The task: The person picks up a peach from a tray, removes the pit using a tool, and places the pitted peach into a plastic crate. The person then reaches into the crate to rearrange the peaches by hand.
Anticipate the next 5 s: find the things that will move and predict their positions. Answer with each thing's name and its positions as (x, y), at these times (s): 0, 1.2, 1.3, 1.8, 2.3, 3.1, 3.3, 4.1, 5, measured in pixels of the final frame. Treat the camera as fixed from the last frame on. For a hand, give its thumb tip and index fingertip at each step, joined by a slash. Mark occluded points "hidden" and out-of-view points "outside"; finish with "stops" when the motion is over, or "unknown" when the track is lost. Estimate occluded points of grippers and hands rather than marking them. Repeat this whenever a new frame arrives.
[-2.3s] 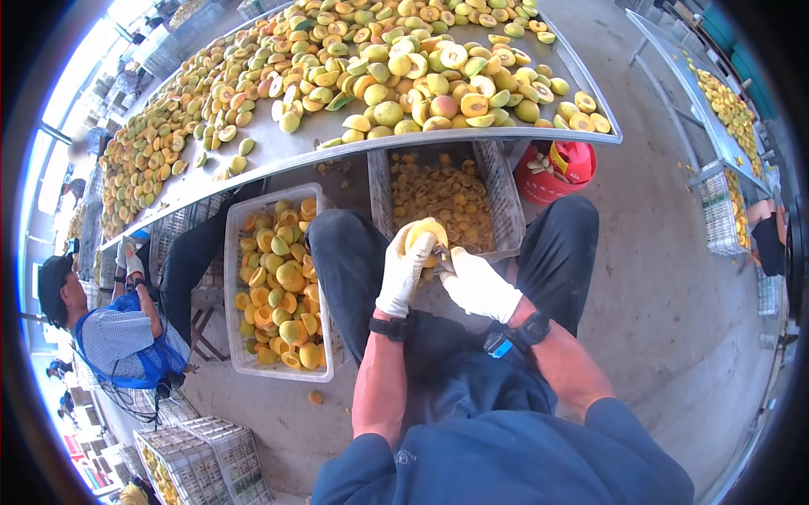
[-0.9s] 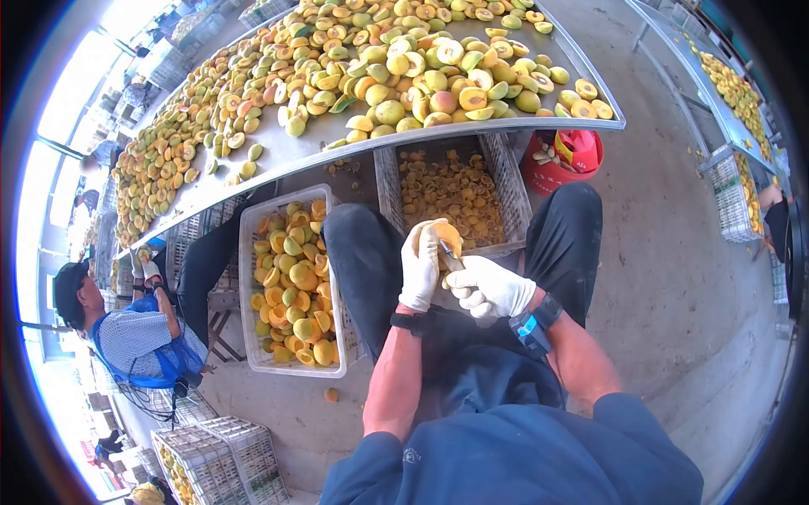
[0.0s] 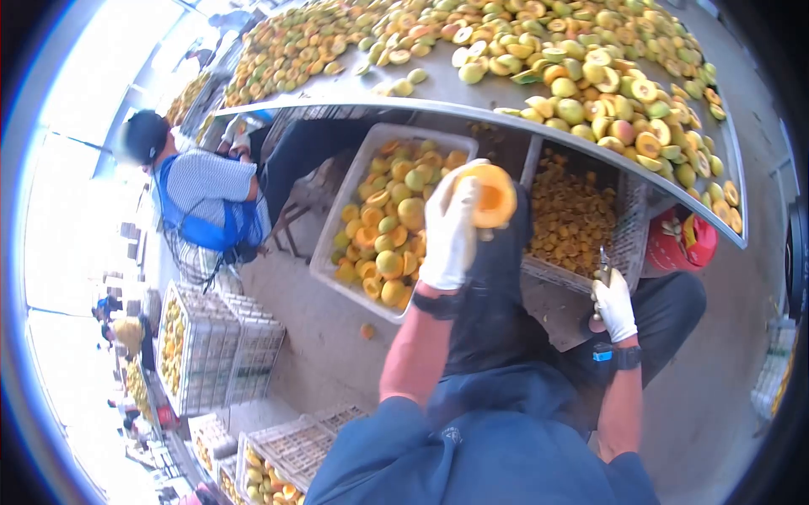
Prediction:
metal pitting tool: (604, 265) hidden hidden (611, 243) (581, 269) (563, 268) (561, 275) (561, 278) (602, 242)
yellow peach half: (540, 106) (543, 106) (545, 103) (574, 175) (566, 248) (564, 247) (562, 251) (566, 253) (601, 227)
left hand: (475, 182)/(486, 171) (546, 118)/(548, 97) (550, 115)/(545, 99) (570, 155)/(584, 164) (565, 224)/(580, 235) (563, 224)/(576, 229) (563, 230)/(575, 240) (566, 232)/(577, 243) (600, 201)/(605, 227)
right hand: (596, 282)/(597, 278) (576, 280)/(584, 273) (576, 281)/(585, 272) (606, 264)/(614, 251) (578, 286)/(588, 278) (558, 283)/(565, 278) (560, 291)/(567, 283) (559, 293)/(556, 284) (600, 261)/(599, 259)

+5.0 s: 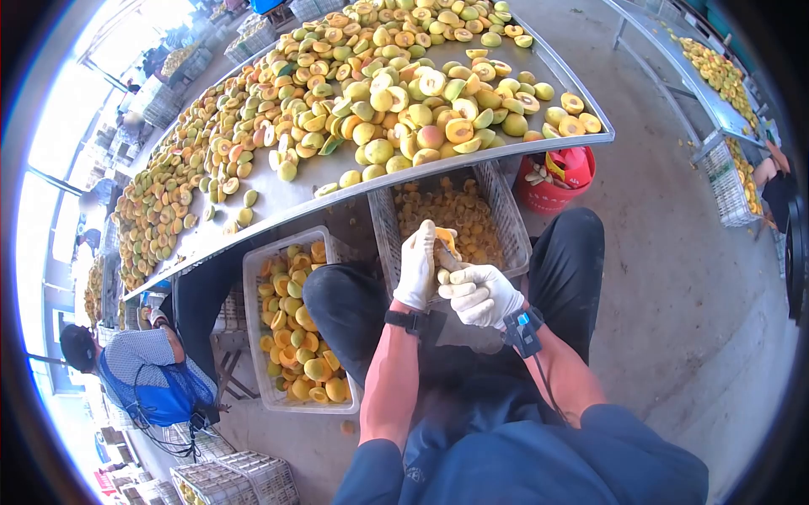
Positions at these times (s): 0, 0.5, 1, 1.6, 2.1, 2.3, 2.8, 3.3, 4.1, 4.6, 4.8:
metal pitting tool: (446, 259) (454, 248) hidden hidden hidden hidden (443, 262) (436, 274) (436, 284) (436, 294) (437, 297)
yellow peach half: (444, 242) (454, 235) (415, 225) hidden hidden hidden hidden hidden hidden hidden hidden
yellow-green peach half: (378, 151) (378, 151) (378, 151) (378, 151) (386, 184) (390, 199) (402, 247) (420, 263) (420, 273) (428, 273) (434, 276)
left hand: (428, 223)/(452, 237) (441, 211)/(463, 232) (421, 218)/(407, 218) (269, 250)/(253, 262) (379, 152)/(384, 143) (379, 152)/(376, 141) (383, 251)/(403, 228) (400, 257)/(429, 241) (402, 258)/(427, 247) (417, 250)/(428, 254) (426, 258)/(436, 262)
right hand: (456, 274)/(451, 276) (464, 264)/(458, 264) (478, 259)/(479, 249) (481, 266)/(476, 240) (478, 275)/(467, 256) (474, 274)/(463, 257) (450, 277)/(447, 258) (440, 292)/(444, 282) (447, 300)/(450, 287) (439, 309)/(438, 293) (438, 318)/(435, 309)

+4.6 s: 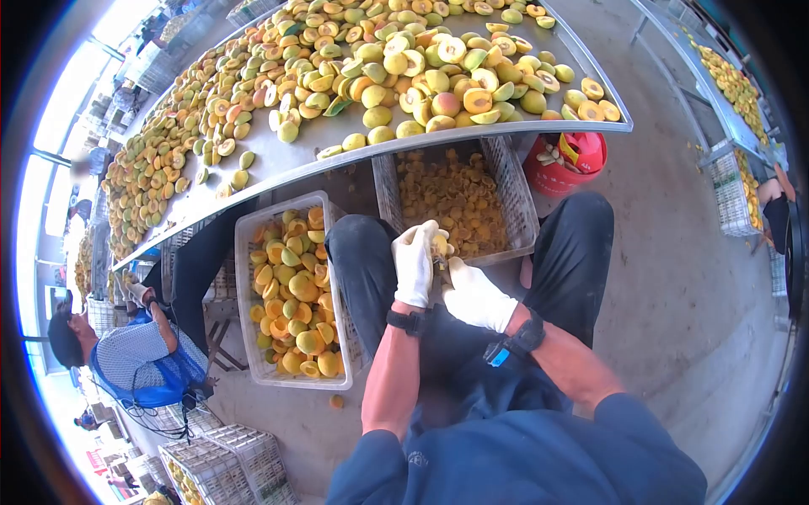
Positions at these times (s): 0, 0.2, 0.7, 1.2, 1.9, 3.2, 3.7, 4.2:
metal pitting tool: (444, 269) (446, 273) (456, 272) (479, 227) hidden hidden hidden hidden
yellow-green peach half: (437, 246) (443, 250) (453, 255) (435, 195) hidden hidden hidden hidden
left hand: (428, 221)/(438, 225) (437, 230)/(446, 235) (454, 236)/(468, 249) (445, 197)/(434, 179) (300, 253)/(279, 241) (278, 259)/(258, 241) (303, 333)/(276, 333) (306, 316)/(289, 319)
right hand: (446, 285)/(446, 268) (446, 295)/(443, 285) (459, 298)/(460, 295) (481, 243)/(483, 239) (487, 265)/(487, 252) (485, 264)/(486, 254) (482, 264)/(482, 255) (484, 269)/(486, 261)

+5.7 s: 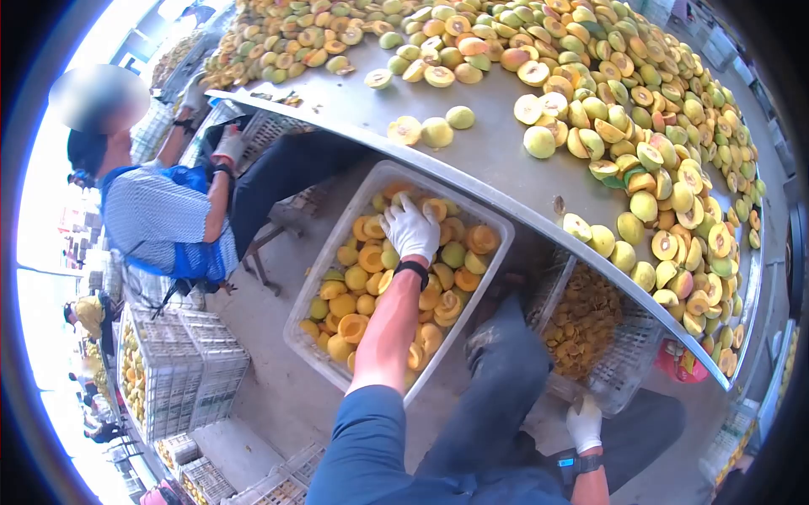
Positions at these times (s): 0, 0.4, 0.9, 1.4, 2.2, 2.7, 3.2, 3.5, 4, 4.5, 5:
metal pitting tool: hidden hidden hidden hidden hidden hidden hidden hidden (615, 434) (582, 426) (579, 416)
orange-yellow peach half: (404, 131) (404, 131) (404, 131) (404, 131) (404, 131) (404, 131) (428, 131) (606, 297) (595, 402) (585, 405) (588, 409)
left hand: (425, 205)/(402, 195) (426, 197)/(410, 188) (472, 230)/(450, 218) (354, 324)/(330, 309) (362, 286)/(337, 267) (401, 134)/(393, 108) (460, 134)/(433, 132) (632, 255)/(620, 257) (608, 385)/(614, 388) (594, 389)/(603, 393) (591, 397)/(607, 395)
right hand: (572, 406)/(578, 401) (571, 408)/(577, 403) (571, 406)/(576, 397) (575, 403)/(578, 397) (570, 412)/(572, 404) (560, 420)/(564, 412) (552, 414)/(555, 411) (567, 418)/(573, 410) (601, 448)/(612, 438) (575, 438)/(582, 432) (570, 432)/(575, 425)

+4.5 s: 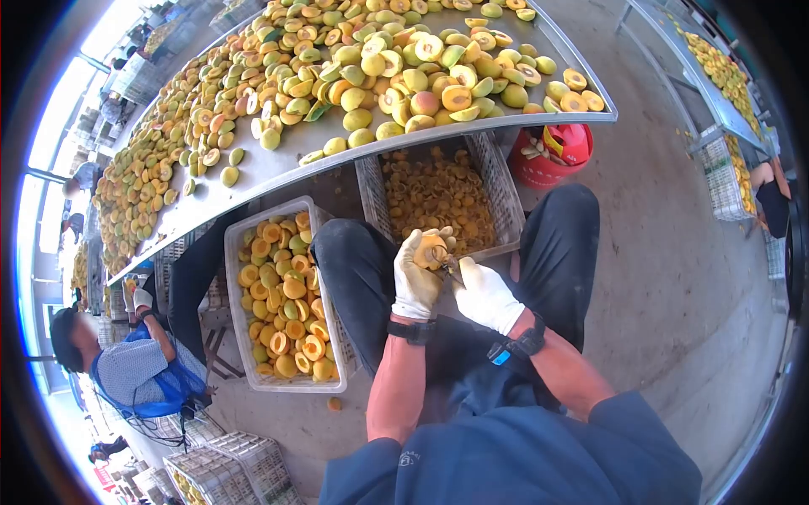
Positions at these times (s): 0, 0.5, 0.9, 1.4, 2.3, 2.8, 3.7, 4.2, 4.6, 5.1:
metal pitting tool: (454, 269) (445, 265) (447, 273) (442, 280) (437, 278) (439, 274) (454, 280) (448, 259) (455, 239) hidden
orange-yellow peach half: (431, 251) (429, 251) (431, 264) (430, 265) (428, 263) (429, 257) (449, 263) (445, 244) (434, 212) (341, 203)
left hand: (414, 232)/(435, 229) (411, 239)/(432, 227) (421, 243)/(439, 241) (424, 244)/(437, 247) (424, 248)/(432, 252) (411, 234)/(433, 235) (450, 230)/(465, 248) (438, 223)/(457, 229) (423, 193)/(450, 194) (361, 209)/(330, 185)
right hand: (458, 283)/(463, 274) (450, 283)/(453, 274) (459, 292)/(458, 279) (448, 299)/(446, 285) (443, 299)/(438, 291) (447, 294)/(443, 274) (457, 301)/(461, 299) (454, 276)/(450, 276) (465, 253)/(463, 253) (472, 243)/(474, 232)

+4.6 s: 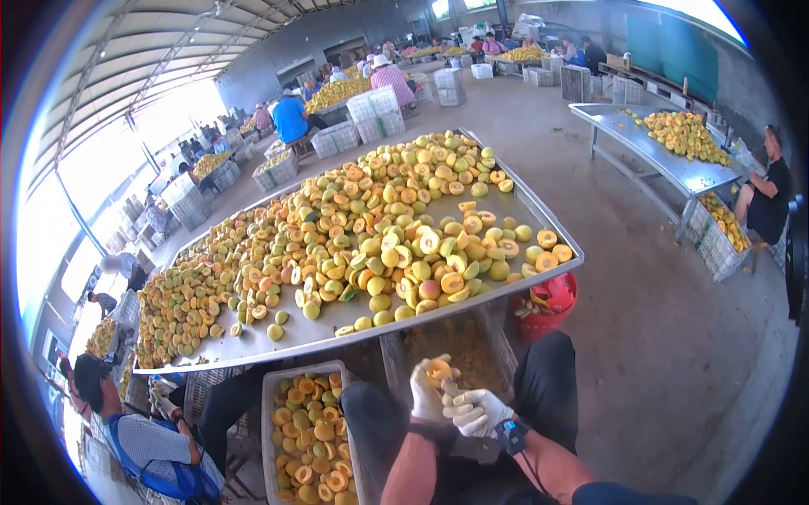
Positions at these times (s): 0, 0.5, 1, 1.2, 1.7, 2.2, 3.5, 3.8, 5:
metal pitting tool: (450, 389) hidden hidden hidden hidden hidden (437, 404) (436, 406) (442, 421)
orange-yellow peach half: (437, 372) (368, 365) hidden hidden hidden hidden hidden hidden hidden
yellow peach half: (426, 307) (426, 307) (426, 307) (426, 307) (430, 304) (414, 299) (421, 399) (422, 399) (437, 406)
left hand: (428, 359)/(449, 358) (382, 369)/(361, 352) (319, 389)/(308, 385) (371, 343)/(364, 337) (439, 303)/(417, 310) (417, 296)/(405, 303) (404, 394)/(429, 379) (404, 396)/(428, 379) (431, 384)/(441, 394)
right hand: (459, 398)/(456, 398) (474, 394)/(476, 386) (471, 386)/(469, 366) (465, 386)/(460, 368) (462, 398)/(456, 387) (464, 405)/(457, 394) (441, 419)/(448, 410) (439, 419)/(447, 411) (445, 434)/(442, 427)

